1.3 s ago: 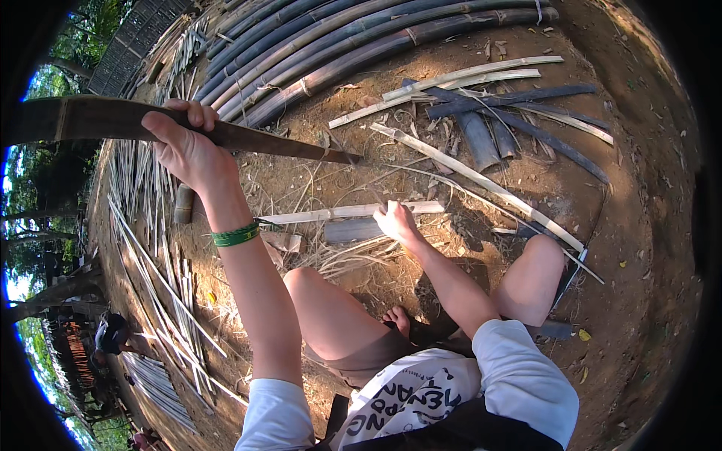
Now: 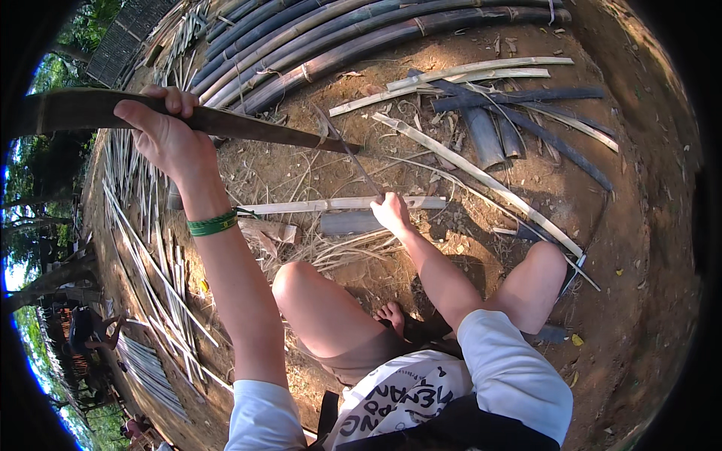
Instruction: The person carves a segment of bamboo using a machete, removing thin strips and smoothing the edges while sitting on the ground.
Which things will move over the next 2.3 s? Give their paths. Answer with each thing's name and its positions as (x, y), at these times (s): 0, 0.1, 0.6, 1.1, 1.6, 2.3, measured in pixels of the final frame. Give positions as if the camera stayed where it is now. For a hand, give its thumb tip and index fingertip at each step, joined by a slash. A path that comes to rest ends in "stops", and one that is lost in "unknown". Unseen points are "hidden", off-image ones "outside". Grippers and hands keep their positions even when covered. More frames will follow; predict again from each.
long dark bamboo slat: (209, 121) (200, 129) (207, 121) (203, 107) (172, 104) (156, 63)
machete: (355, 161) (357, 173) (373, 181) (380, 175) (384, 184) (404, 199)
left hand: (115, 115)/(158, 96) (114, 118)/(151, 99) (120, 112)/(159, 95) (126, 83)/(163, 66) (127, 102)/(143, 90) (181, 50)/(175, 61)
right hand: (369, 202)/(379, 203) (366, 200)/(376, 200) (379, 206)/(388, 208) (391, 208)/(399, 213) (394, 230)/(402, 238) (416, 239)/(424, 234)

